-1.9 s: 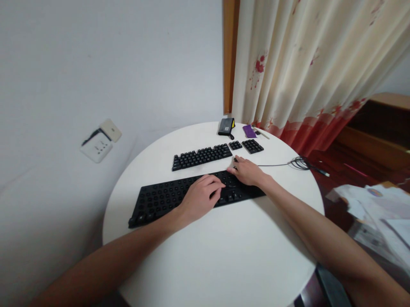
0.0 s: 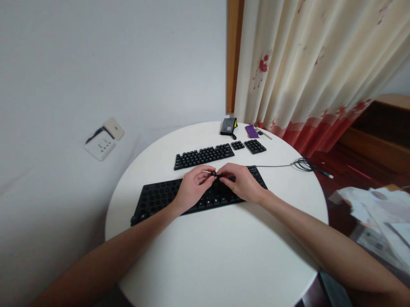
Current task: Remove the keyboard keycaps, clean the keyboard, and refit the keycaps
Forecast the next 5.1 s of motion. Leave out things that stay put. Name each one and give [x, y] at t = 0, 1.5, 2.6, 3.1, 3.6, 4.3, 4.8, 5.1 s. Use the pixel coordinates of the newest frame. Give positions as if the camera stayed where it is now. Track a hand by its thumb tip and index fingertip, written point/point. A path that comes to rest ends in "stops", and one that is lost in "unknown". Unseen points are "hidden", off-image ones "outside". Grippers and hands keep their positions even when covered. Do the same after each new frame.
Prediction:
black keycap: [218, 177] [237, 163] [241, 190] [239, 191] [241, 192] [242, 193] hidden hidden
left hand: [215, 179]/[215, 172] [237, 190]/[239, 189] [236, 191]/[239, 194] [235, 193]/[239, 194] [234, 194]/[240, 193] [234, 195]/[239, 195] [233, 192]/[239, 190] [232, 192]/[239, 191]
right hand: [222, 179]/[216, 177] [237, 164]/[233, 162] [246, 196]/[241, 194] [246, 197]/[243, 196] [242, 194]/[244, 190] [244, 196]/[246, 190] [254, 151]/[250, 152] [255, 153]/[254, 151]

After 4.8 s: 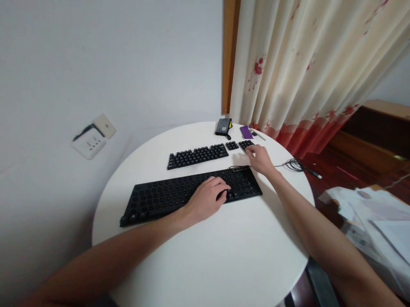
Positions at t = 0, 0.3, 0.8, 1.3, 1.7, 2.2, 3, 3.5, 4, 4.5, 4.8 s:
wide black keycap: hidden hidden [249, 153] [235, 159] [221, 166] [220, 168] [217, 171] [226, 183] [240, 190] [244, 191] [245, 192]
black keycap: hidden hidden hidden [242, 157] [228, 163] [227, 163] [226, 165] [236, 158] stops
left hand: [225, 192]/[232, 190] [225, 192]/[232, 191] [225, 193]/[231, 192] [222, 186]/[228, 185] [214, 176]/[216, 172] [216, 176]/[218, 171] [216, 174]/[217, 171] [228, 187]/[229, 181] [241, 192]/[243, 189] [246, 194]/[246, 192] [247, 193]/[247, 191]
right hand: [247, 152]/[244, 152] [248, 154]/[248, 151] [246, 154]/[247, 153] [231, 164]/[235, 161] [221, 174]/[221, 165] [216, 174]/[214, 170] [228, 166]/[222, 164] [235, 161]/[233, 155] stops

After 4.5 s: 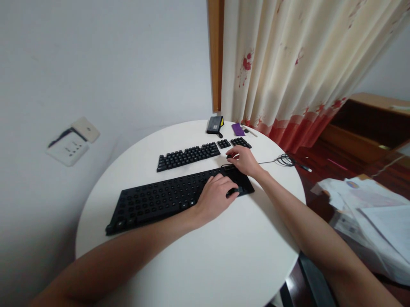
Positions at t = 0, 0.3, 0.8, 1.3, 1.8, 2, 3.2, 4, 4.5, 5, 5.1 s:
black keycap: [229, 157] [229, 157] [228, 159] [228, 160] [227, 161] [227, 161] [227, 162] [238, 168] [244, 186] stops
right hand: [229, 159]/[226, 156] [228, 160]/[226, 157] [228, 161]/[226, 157] [228, 162]/[224, 155] [228, 164]/[224, 159] [228, 164]/[224, 159] [227, 164]/[224, 160] [241, 172]/[237, 169] [250, 189]/[245, 188] stops

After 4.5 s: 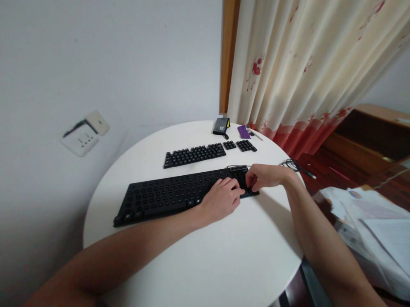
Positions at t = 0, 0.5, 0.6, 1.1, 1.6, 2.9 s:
right hand: [255, 191]/[250, 189] [256, 191]/[249, 189] [256, 190]/[249, 189] [253, 192]/[249, 190] [252, 192]/[254, 183] [262, 154]/[261, 153]

